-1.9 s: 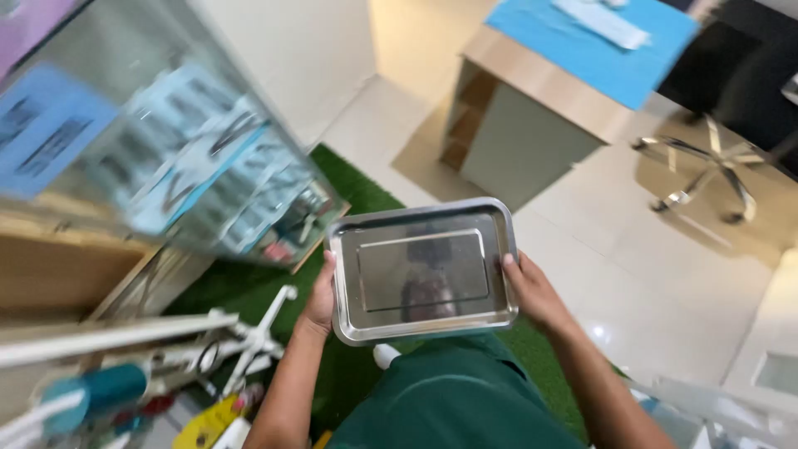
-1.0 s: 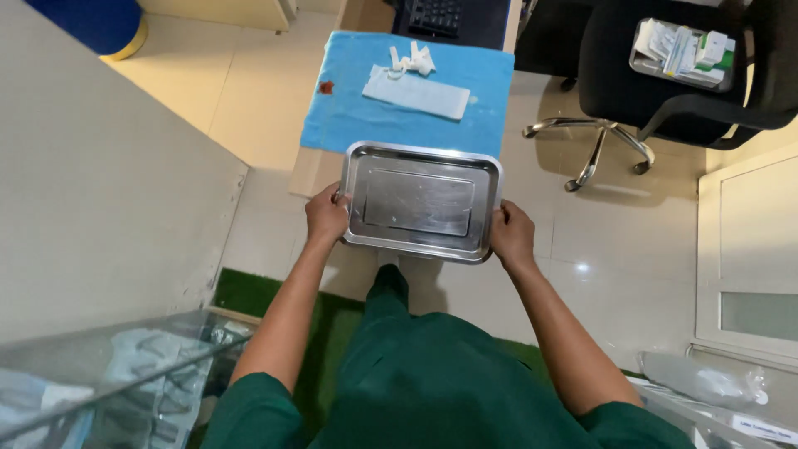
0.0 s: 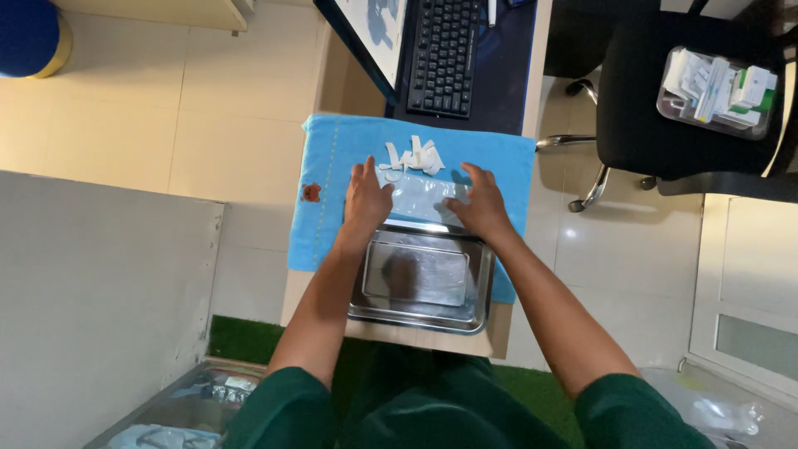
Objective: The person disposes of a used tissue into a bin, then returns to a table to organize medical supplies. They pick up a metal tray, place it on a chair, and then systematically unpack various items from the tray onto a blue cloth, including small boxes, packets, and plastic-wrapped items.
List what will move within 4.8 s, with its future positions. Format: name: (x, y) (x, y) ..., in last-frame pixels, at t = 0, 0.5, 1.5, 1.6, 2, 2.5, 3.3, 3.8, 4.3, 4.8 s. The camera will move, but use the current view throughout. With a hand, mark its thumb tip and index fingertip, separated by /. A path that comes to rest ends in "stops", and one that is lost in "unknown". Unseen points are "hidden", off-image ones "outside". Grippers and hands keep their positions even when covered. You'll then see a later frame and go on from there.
white paper scraps: (415, 156) (410, 143) (409, 165) (404, 199) (348, 278) outside outside outside outside outside
left hand: (390, 185)/(369, 156) (401, 162)/(409, 147) (399, 177)/(416, 172) (386, 190)/(412, 183) (324, 257)/(320, 233) outside outside outside outside outside
right hand: (444, 203)/(464, 164) (406, 175)/(405, 117) (412, 194)/(408, 185) (406, 219)/(401, 206) (351, 301)/(336, 294) outside outside outside outside outside

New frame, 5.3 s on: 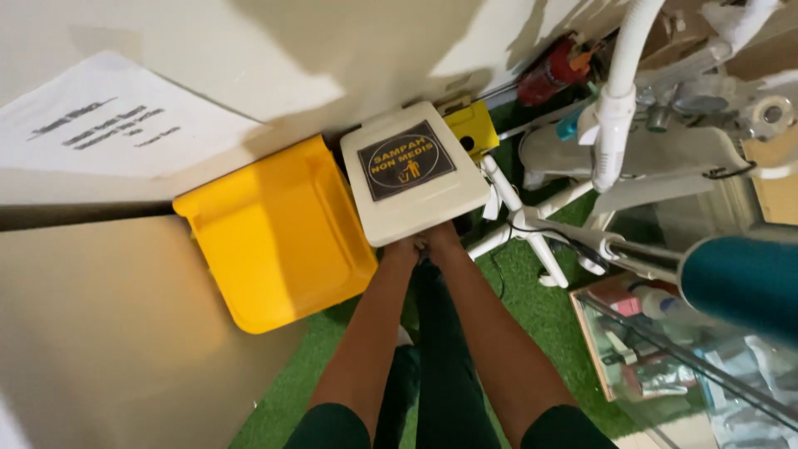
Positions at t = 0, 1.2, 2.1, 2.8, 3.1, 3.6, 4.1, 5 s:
left hand: (404, 207)/(408, 209) (372, 348)/(371, 345) outside outside outside outside outside outside
right hand: (422, 214)/(420, 212) (501, 415)/(506, 410) outside outside outside outside outside outside

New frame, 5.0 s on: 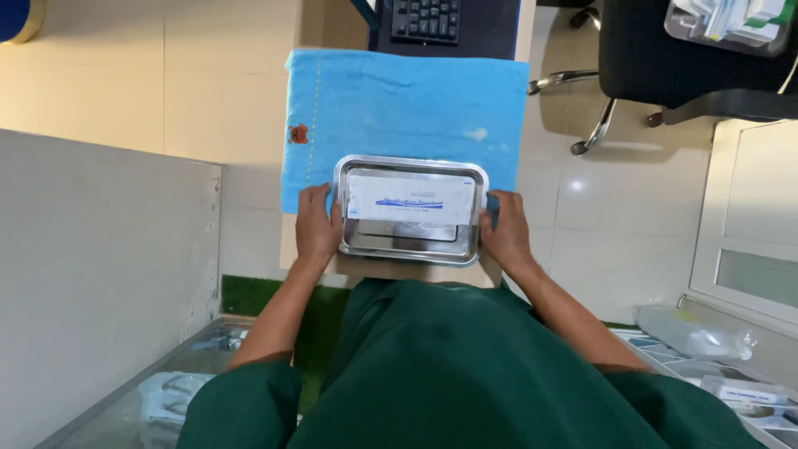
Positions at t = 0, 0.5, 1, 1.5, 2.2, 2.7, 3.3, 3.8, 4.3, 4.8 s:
steel tray: (409, 211) (441, 186) (466, 131) (484, 127) (737, 83) (776, 72) outside outside (693, 26) (716, 31)
steel tray of medical supplies: (729, 21) (729, 21) (729, 21) (729, 21) (729, 21) (729, 0) outside (610, 43) (572, 123) (520, 138)
left hand: (339, 211)/(338, 192) (382, 216)/(377, 218) (436, 191)/(434, 194) (438, 169)/(423, 165) (637, 50)/(642, 62) (690, 37)/(693, 37) (634, 29)/(631, 25) (568, 76)/(570, 79) (545, 176)/(539, 172) (481, 192)/(487, 187)
right hand: (482, 216)/(481, 197) (522, 162)/(522, 142) (533, 57)/(523, 47) (550, 78)/(553, 65) outside outside outside outside (765, 23)/(773, 25) (660, 79)/(634, 87)

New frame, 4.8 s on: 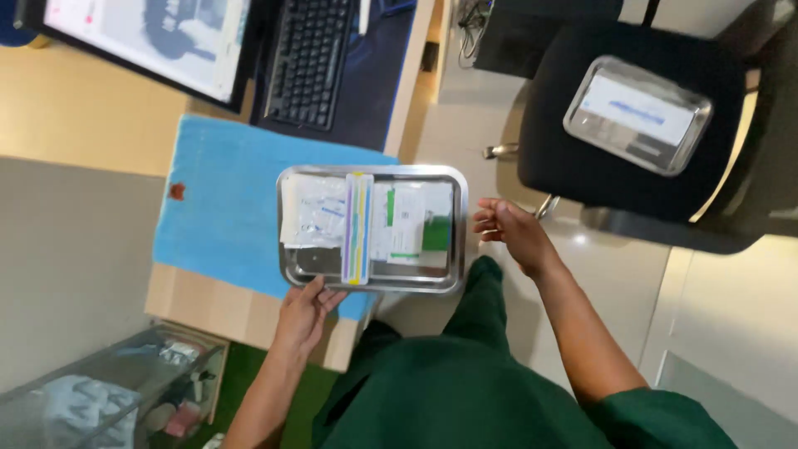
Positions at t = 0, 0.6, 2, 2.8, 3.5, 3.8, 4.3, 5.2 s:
steel tray of medical supplies: (372, 228) (294, 218) (268, 200) stops
green and white packet: (408, 221) (408, 221) (290, 250) (279, 258) (253, 274) (264, 269) (251, 283) (251, 283)
green and white packet: (438, 218) (438, 218) (438, 218) (438, 218) (438, 218) (400, 186) (396, 187) (311, 230)
left hand: (318, 277)/(330, 271) (245, 252)/(250, 240) (188, 257)/(198, 217) (201, 292)/(214, 247) (224, 295)/(235, 261) (248, 283)/(256, 257) (245, 290)/(249, 266) (204, 265)/(232, 236)
right hand: (500, 198)/(482, 199) (360, 242)/(360, 239) (254, 263)/(247, 261) (220, 306)/(228, 288) (284, 226)/(287, 228) (330, 207)/(349, 208) (338, 210)/(356, 212) (238, 231)/(236, 220)

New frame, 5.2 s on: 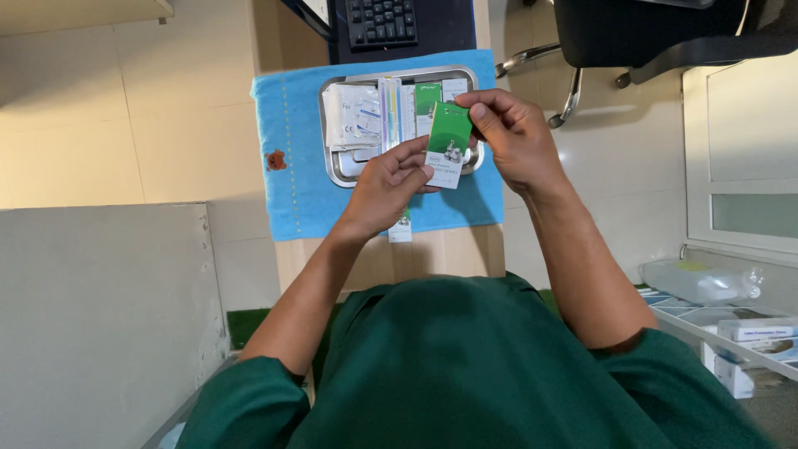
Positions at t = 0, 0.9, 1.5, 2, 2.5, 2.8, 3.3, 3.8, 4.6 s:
green and white packet: (448, 145) (432, 154) (425, 165) (367, 220) (369, 218) (373, 220) (377, 234) (377, 234) (376, 220)
green and white packet: (428, 102) (428, 102) (428, 102) (428, 102) (425, 111) (427, 113) (432, 137) (442, 133) (429, 218)
left hand: (429, 167)/(434, 137) (421, 181)/(419, 152) (416, 187)/(419, 162) (364, 225)/(360, 223) (375, 234)/(354, 213) (390, 251)/(359, 225) (418, 170)/(414, 145) (421, 164)/(420, 129) (385, 249)/(367, 198)
right hand: (473, 107)/(458, 103) (436, 131)/(438, 121) (442, 133)/(429, 128) (433, 130)/(449, 120) (420, 133)/(442, 121) (428, 126)/(443, 125) (445, 154)/(444, 145) (460, 145)/(456, 140) (437, 224)/(443, 226)

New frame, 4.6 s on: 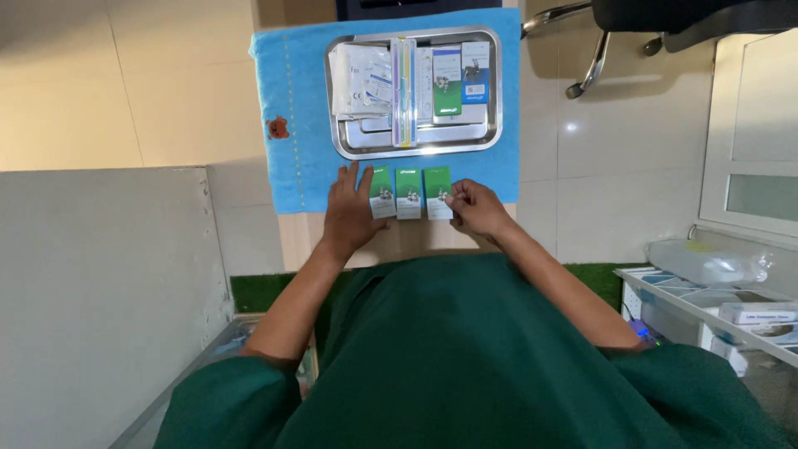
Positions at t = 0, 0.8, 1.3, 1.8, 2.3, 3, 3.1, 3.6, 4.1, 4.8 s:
green and white packet: (382, 192) (386, 192) (388, 202) (388, 202) (388, 202) (388, 202) (388, 202) (388, 202) (382, 194) (397, 195)
green and white packet: (438, 192) (433, 193) (433, 193) (433, 193) (433, 193) (433, 193) (433, 193) (433, 193) (427, 193) (411, 193)
blue and white packet: (475, 72) (475, 72) (472, 65) (459, 109) (461, 101) (437, 152) (447, 170) (460, 189) stops
left hand: (390, 223)/(373, 168) (394, 224)/(372, 169) (397, 178)/(382, 147) (437, 123)/(436, 90) (433, 118)/(433, 80) (417, 172)/(412, 137) (406, 191)/(406, 168) (394, 214)/(360, 177) (390, 204)/(371, 176) (388, 190)/(391, 181)
right hand: (446, 198)/(451, 200) (452, 158)/(464, 161) (464, 94)/(489, 79) (471, 84)/(470, 60) (478, 126)/(486, 73) (452, 165)/(458, 132) (458, 183)/(464, 158) (468, 198)/(479, 180) (439, 225)/(433, 171) (416, 228)/(407, 178)

